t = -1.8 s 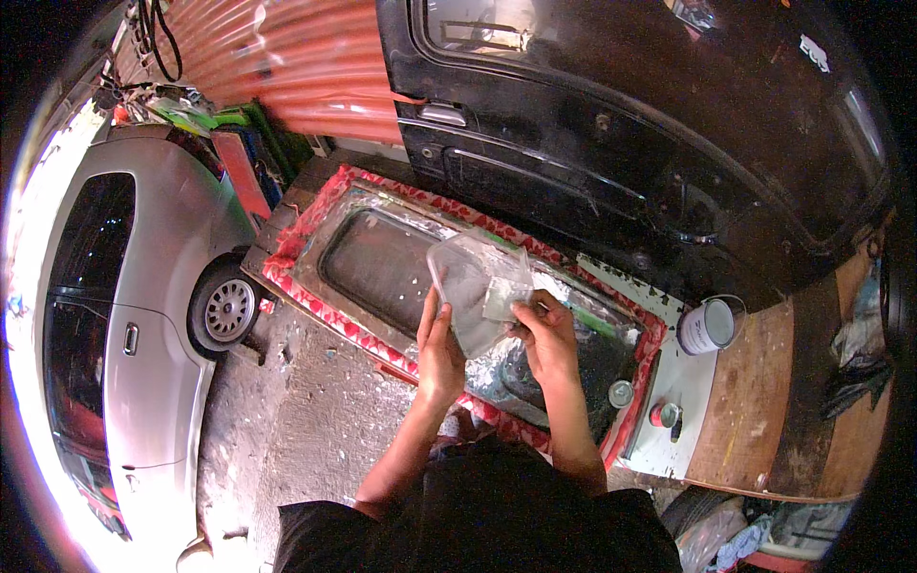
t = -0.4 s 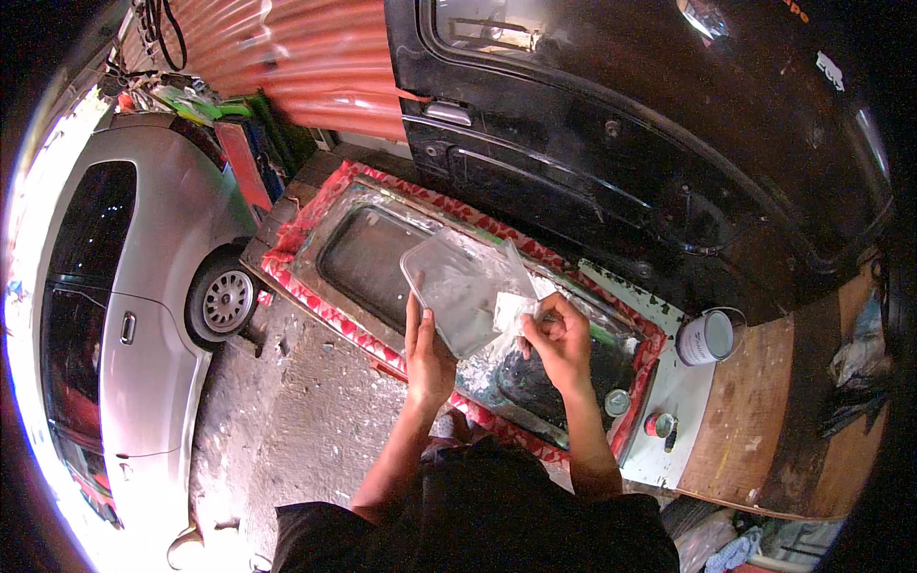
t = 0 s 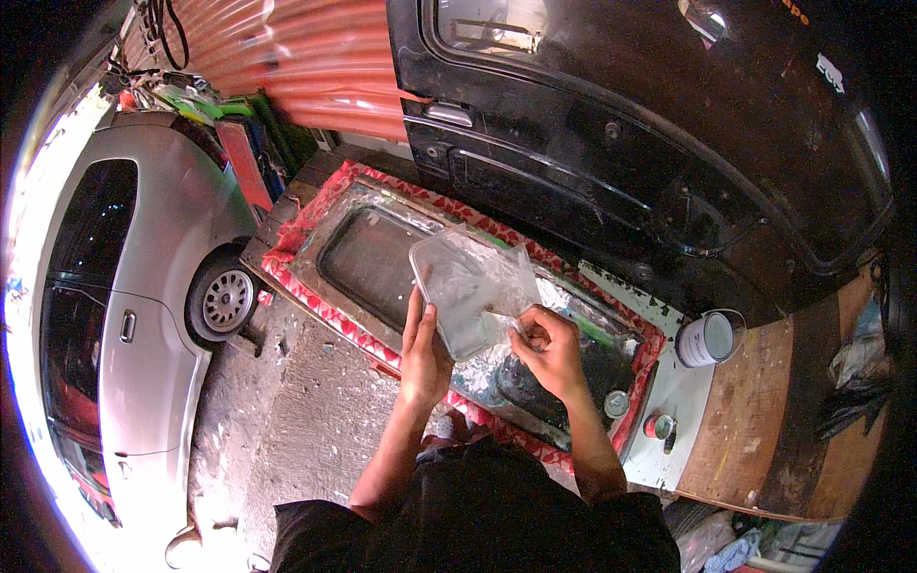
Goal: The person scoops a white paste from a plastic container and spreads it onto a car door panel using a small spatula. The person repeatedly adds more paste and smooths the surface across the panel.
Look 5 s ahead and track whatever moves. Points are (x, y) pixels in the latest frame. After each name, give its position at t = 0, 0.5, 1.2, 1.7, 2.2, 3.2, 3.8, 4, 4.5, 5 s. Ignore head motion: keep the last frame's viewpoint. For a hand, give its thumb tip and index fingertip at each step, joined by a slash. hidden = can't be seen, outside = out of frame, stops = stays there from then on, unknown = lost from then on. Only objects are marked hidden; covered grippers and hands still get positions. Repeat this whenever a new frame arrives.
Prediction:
broken clear plastic container: (470, 292) (477, 291) (487, 285) (478, 288) (438, 285) (432, 276) stops
small flat spatula: (499, 327) (494, 330) (479, 325) (513, 311) (564, 298) (511, 286) (525, 281) (513, 287) (522, 288) (523, 293)
left hand: (432, 308)/(429, 273) (439, 303)/(440, 272) (452, 300)/(450, 271) (443, 303)/(438, 271) (409, 302)/(396, 277) (406, 284)/(398, 273) stops
right hand: (511, 331)/(519, 333) (505, 335)/(517, 337) (485, 332)/(499, 333) (523, 318)/(533, 323) (563, 301)/(569, 306) (508, 304)/(508, 290) (515, 294)/(519, 283) (505, 306)/(507, 292) (515, 305)/(516, 293) (515, 307)/(516, 293)

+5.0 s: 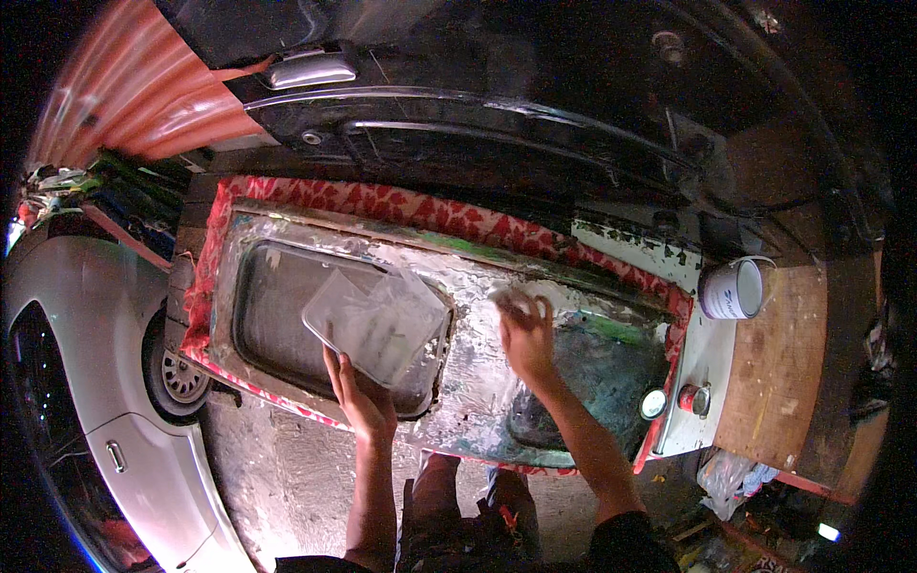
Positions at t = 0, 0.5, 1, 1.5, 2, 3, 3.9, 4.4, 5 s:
broken clear plastic container: (375, 324) (376, 324) (375, 324) (368, 322) (367, 316) (415, 378) (404, 363) (378, 338) (386, 327)
small flat spatula: (509, 297) (496, 312) (484, 319) (481, 324) (507, 327) (489, 405) (583, 370) (558, 306) (508, 292)
left hand: (341, 357)/(329, 331) (342, 358)/(328, 330) (341, 359)/(328, 331) (334, 356)/(321, 328) (327, 351)/(318, 322) (361, 434)/(338, 368) (364, 409)/(348, 365) (356, 380)/(336, 352) (360, 366)/(342, 348)
right hand: (503, 319)/(500, 300) (495, 338)/(488, 323) (481, 344)/(471, 328) (483, 345)/(474, 331) (498, 339)/(498, 327) (493, 418)/(520, 426) (581, 391)/(608, 393) (547, 307)/(552, 302) (504, 314)/(499, 297)

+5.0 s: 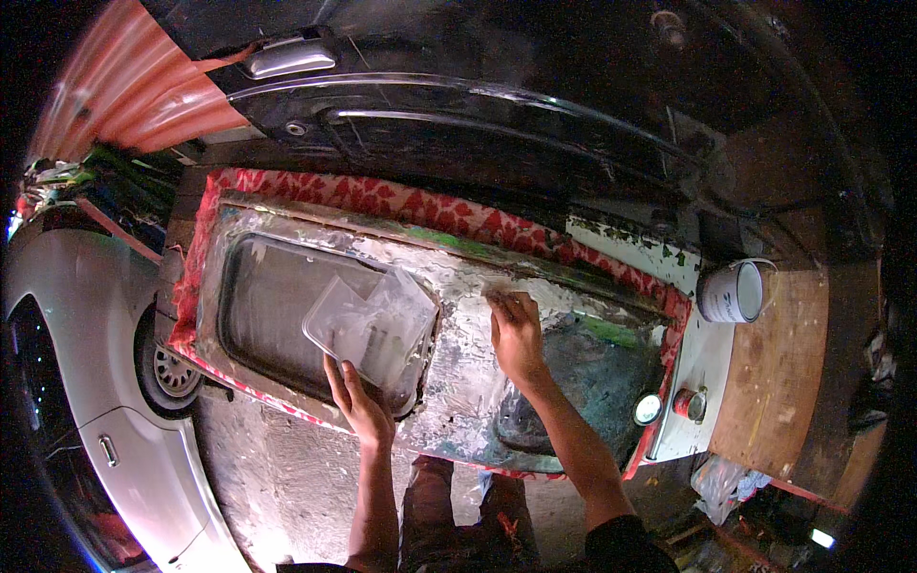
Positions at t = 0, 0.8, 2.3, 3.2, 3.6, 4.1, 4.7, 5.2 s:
broken clear plastic container: (371, 324) (361, 318) (370, 346) (511, 424) (530, 453) (520, 456) (516, 451) (516, 444)
small flat spatula: (499, 291) (482, 319) (547, 376) (589, 459) (584, 514) (557, 503) (553, 497) (501, 498)
left hand: (343, 364)/(326, 345) (329, 359)/(313, 342) (322, 398)/(306, 354) (435, 482)/(410, 406) (445, 497)/(428, 417) (442, 498)/(423, 423) (438, 492)/(423, 415) (454, 480)/(433, 416)
right hand: (494, 313)/(489, 296) (481, 338)/(473, 320) (535, 390)/(544, 367) (610, 460)/(611, 449) (608, 504)/(603, 508) (583, 500)/(570, 505) (564, 498)/(561, 493) (524, 489)/(528, 478)

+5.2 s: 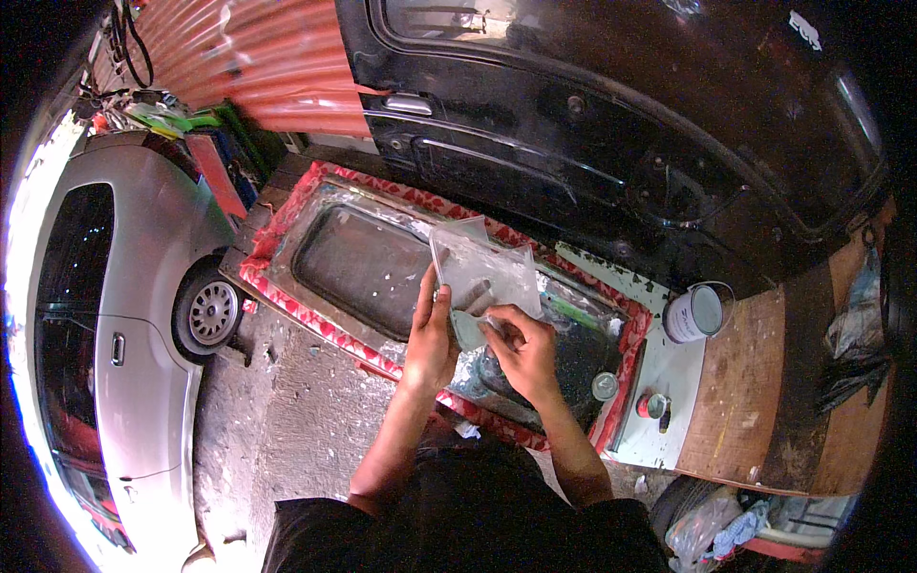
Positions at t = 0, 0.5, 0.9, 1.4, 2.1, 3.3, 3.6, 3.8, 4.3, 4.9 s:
broken clear plastic container: (483, 281) (476, 276) (474, 271) (460, 267) (487, 270) (442, 263) (433, 260) (426, 258) stops
small flat spatula: (470, 329) (498, 313) (499, 315) (521, 311) (501, 319) (565, 278) (553, 278) (538, 274) (511, 271) (529, 276)
left hand: (447, 288)/(445, 257) (439, 286)/(436, 256) (436, 286)/(431, 255) (419, 281)/(408, 251) (448, 277)/(449, 246) (410, 275)/(403, 249) unknown
right hand: (485, 326)/(488, 314) (507, 315)/(512, 300) (506, 316)/(512, 298) (526, 315)/(531, 300) (507, 319)/(513, 306) (570, 281)/(580, 273) (557, 280)/(564, 276) (539, 282)/(545, 279) (510, 286)/(512, 274) (517, 290)/(519, 275)

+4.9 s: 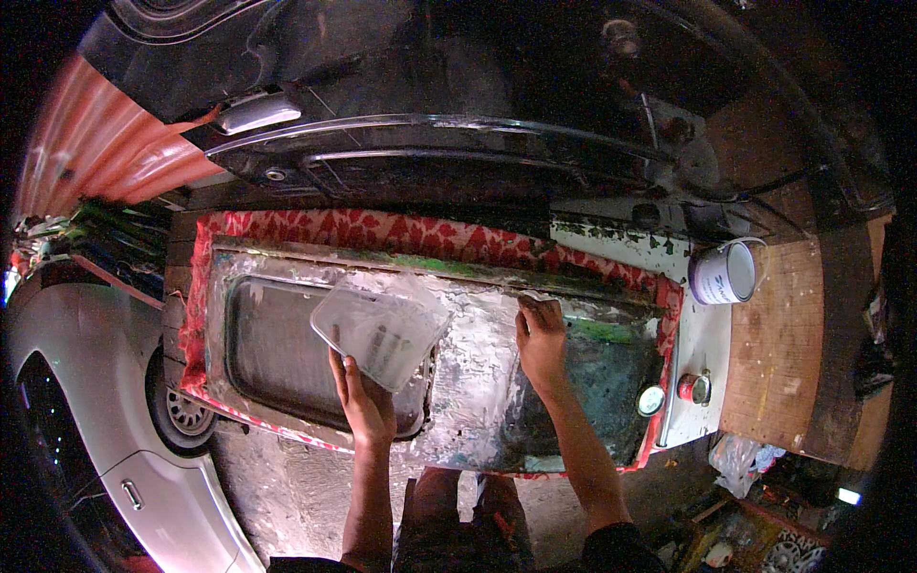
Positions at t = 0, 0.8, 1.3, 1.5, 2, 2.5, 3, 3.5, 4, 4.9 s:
broken clear plastic container: (381, 329) (379, 333) (365, 328) (361, 331) (361, 332) (367, 345) (368, 362) (379, 412) (442, 482) (477, 515)
small flat spatula: (532, 297) (519, 304) (508, 306) (460, 339) (462, 364) (480, 359) (501, 340) (491, 350) (549, 435) (531, 494)
left hand: (349, 360)/(336, 332) (348, 360)/(334, 334) (334, 357)/(319, 331) (328, 360)/(314, 335) (328, 365)/(313, 338) (334, 379)/(318, 353) (348, 407)/(321, 382) (367, 456)/(341, 435) (423, 530)/(384, 500) (437, 555)/(400, 511)
right hand: (521, 319)/(519, 301) (508, 326)/(506, 310) (499, 332)/(496, 317) (468, 357)/(461, 344) (476, 373)/(467, 361) (486, 375)/(481, 362) (504, 366)/(500, 353) (495, 374)/(488, 362) (562, 440)/(568, 419) (539, 505)/(558, 502)

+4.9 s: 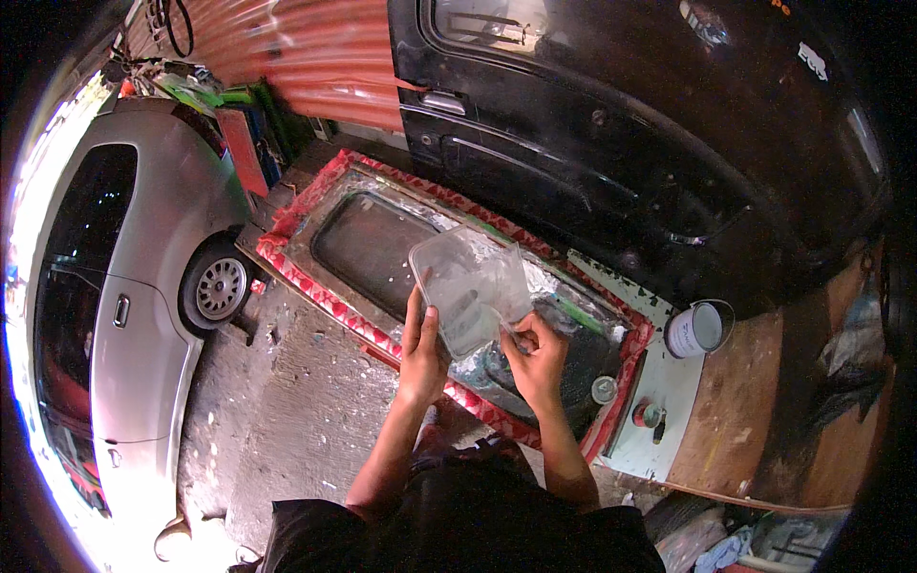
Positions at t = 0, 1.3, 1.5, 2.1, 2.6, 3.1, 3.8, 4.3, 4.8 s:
broken clear plastic container: (468, 291) (431, 290) (437, 291) (439, 293) (407, 304) (402, 310) (406, 309) stops
small flat spatula: (500, 318) (464, 319) (464, 321) (492, 324) (510, 309) (483, 332) (491, 327) (496, 324) (530, 316)
left hand: (431, 309)/(426, 275) (389, 302)/(393, 273) (399, 304)/(402, 274) (407, 300)/(407, 277) (384, 320)/(371, 309) (382, 326)/(366, 314) (384, 326)/(368, 315) (383, 322)/(371, 313) (383, 315)/(372, 306)
right hand: (501, 336)/(515, 336) (470, 332)/(482, 339) (467, 333)/(479, 339) (495, 330)/(515, 331) (509, 310)/(516, 306) (488, 345)/(489, 335) (491, 346)/(490, 337) (499, 320)/(508, 325) (526, 318)/(534, 318)

